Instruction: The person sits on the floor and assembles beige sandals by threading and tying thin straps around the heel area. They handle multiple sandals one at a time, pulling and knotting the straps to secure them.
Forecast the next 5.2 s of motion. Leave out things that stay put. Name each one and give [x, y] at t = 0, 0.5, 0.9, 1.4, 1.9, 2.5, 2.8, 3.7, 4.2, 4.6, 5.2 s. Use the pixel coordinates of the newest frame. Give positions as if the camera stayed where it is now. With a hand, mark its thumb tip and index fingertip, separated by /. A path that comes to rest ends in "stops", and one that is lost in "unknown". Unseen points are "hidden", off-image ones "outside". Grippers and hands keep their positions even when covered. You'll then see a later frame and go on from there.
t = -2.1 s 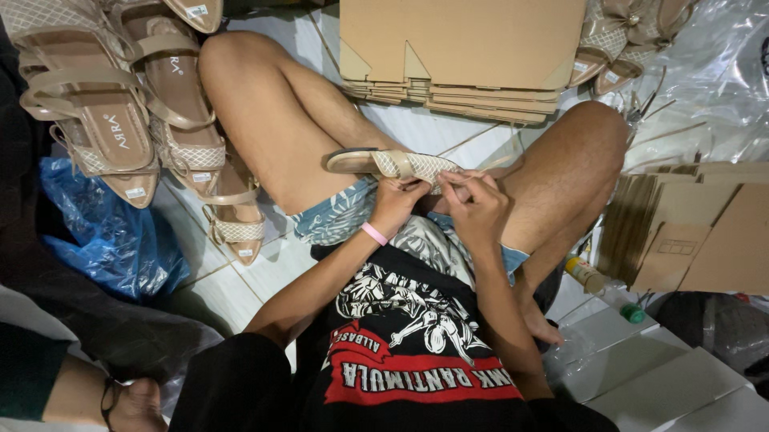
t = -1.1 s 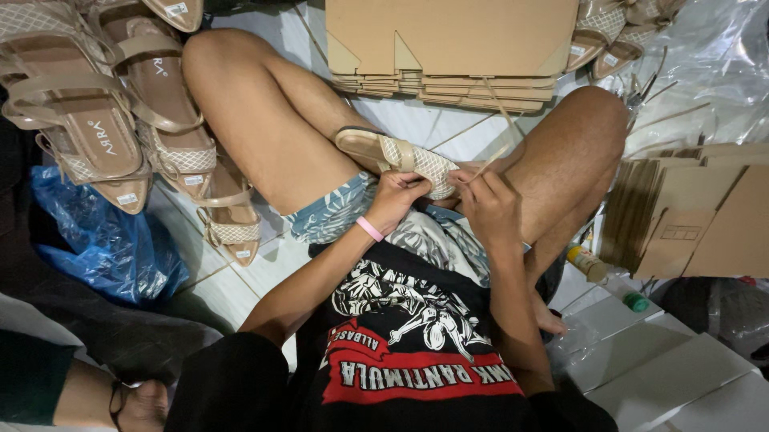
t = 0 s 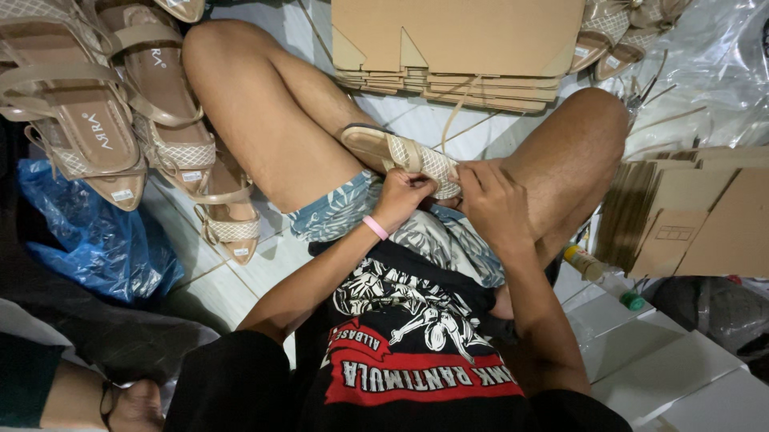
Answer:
beige sandal with woven band: [410, 156] [409, 153] [411, 154] [412, 153] [421, 144] stops
thin beige ankle strap: [452, 118] [464, 128] [526, 136] [519, 137] [530, 135] [521, 144] [524, 145] [522, 144] [506, 150] [512, 149] [514, 149]

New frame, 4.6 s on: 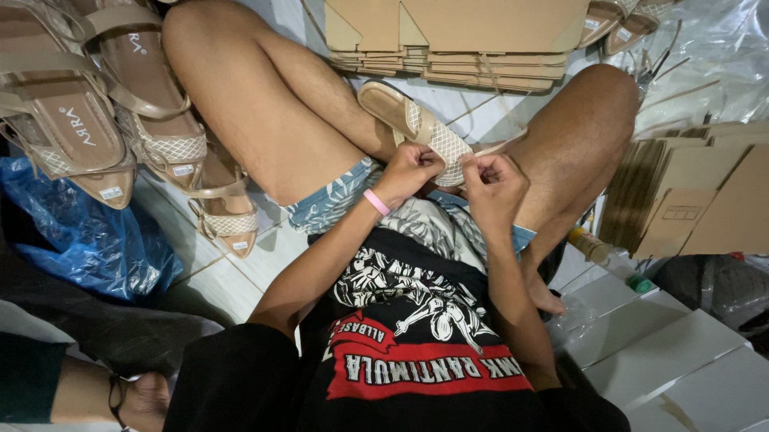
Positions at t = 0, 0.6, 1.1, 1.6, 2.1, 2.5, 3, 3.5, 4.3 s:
thin beige ankle strap: [523, 132] [525, 132] [518, 138] [516, 137] [524, 136] [502, 141] [507, 143] [499, 138] [504, 135]

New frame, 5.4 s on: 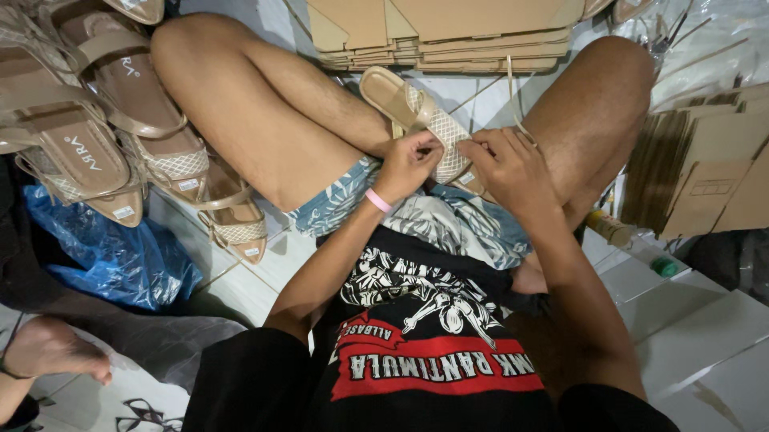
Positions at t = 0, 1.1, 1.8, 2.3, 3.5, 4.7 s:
beige sandal with woven band: [427, 122] [437, 136] [425, 146] [394, 170] [401, 175] [407, 160]
thin beige ankle strap: [520, 126] [523, 129] [515, 149] [476, 159] [488, 171] [480, 160]
left hand: [443, 152]/[447, 143] [449, 170]/[456, 157] [443, 184]/[447, 175] [418, 203]/[422, 202] [428, 209]/[429, 190] [427, 198]/[424, 187]
right hand: [474, 156]/[465, 147] [474, 159]/[476, 153] [484, 175]/[476, 171] [451, 196]/[437, 192] [470, 219]/[451, 200] [449, 198]/[454, 192]

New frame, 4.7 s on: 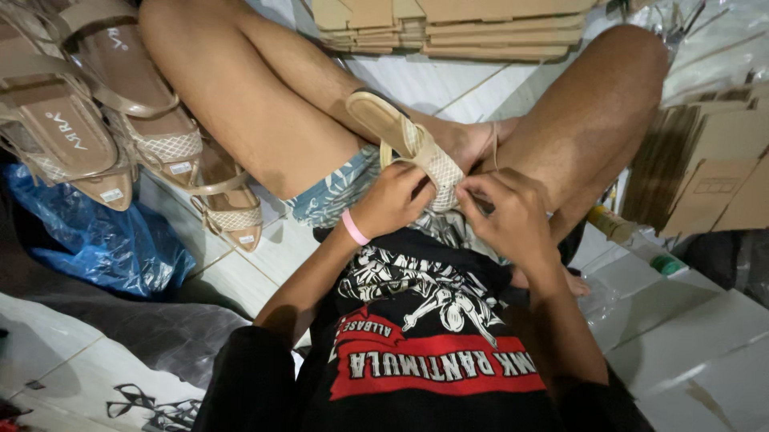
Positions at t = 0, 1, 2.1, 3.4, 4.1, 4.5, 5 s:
thin beige ankle strap: [495, 150] [493, 142] [489, 142] [477, 140] [470, 139] [473, 134] [474, 132]
left hand: [436, 188]/[433, 177] [438, 194]/[435, 186] [437, 191]/[439, 185] [438, 182]/[442, 176] [440, 181]/[445, 172] stops
right hand: [460, 190]/[465, 183] [464, 180]/[467, 175] [459, 174]/[465, 171] [453, 167]/[459, 162] stops

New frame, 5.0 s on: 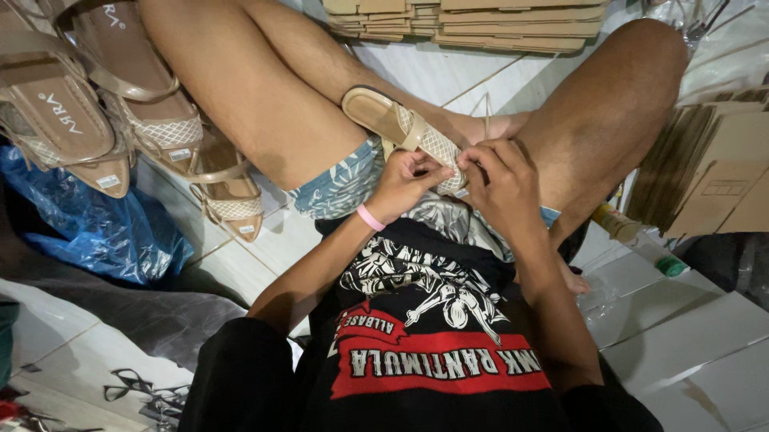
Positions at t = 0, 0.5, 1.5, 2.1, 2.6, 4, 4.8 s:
beige sandal with woven band: [415, 134] [416, 134] [415, 132] [418, 132] [413, 135] [463, 156] [461, 151]
thin beige ankle strap: [488, 127] [485, 127] [486, 125] [485, 127] [482, 112] hidden hidden
left hand: [449, 175]/[453, 163] [450, 171]/[451, 166] [452, 170]/[454, 165] [451, 168]/[454, 165] [445, 172]/[446, 169] [464, 197]/[466, 193] [469, 200]/[471, 182]
right hand: [467, 161]/[467, 156] [465, 161]/[467, 153] [462, 159]/[466, 153] [469, 169]/[463, 160] [484, 158]/[443, 167] [493, 191]/[478, 185] [486, 203]/[493, 186]

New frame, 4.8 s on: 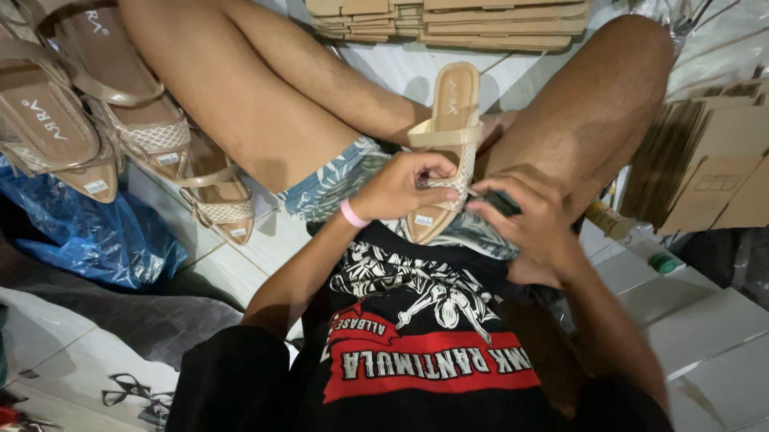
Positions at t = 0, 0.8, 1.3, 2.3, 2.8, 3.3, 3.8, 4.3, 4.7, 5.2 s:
beige sandal with woven band: [447, 150] [445, 132] [425, 143] [419, 144] [419, 140] [422, 139] [421, 137] [424, 132] stops
left hand: [456, 199]/[459, 181] [459, 190]/[459, 180] [451, 196]/[452, 191] [434, 196]/[442, 190] [434, 190]/[445, 185] [434, 189]/[448, 184] [433, 190]/[448, 179] [436, 176]/[449, 166] [415, 177]/[418, 165] [429, 178]/[428, 165]
right hand: [473, 202]/[480, 185] [476, 193]/[474, 185] [465, 198]/[465, 191] [448, 193]/[449, 192] [448, 192]/[451, 188] [446, 192]/[451, 185] [443, 192]/[448, 185] [448, 177]/[451, 171] [441, 176]/[443, 169] [446, 173]/[448, 166]

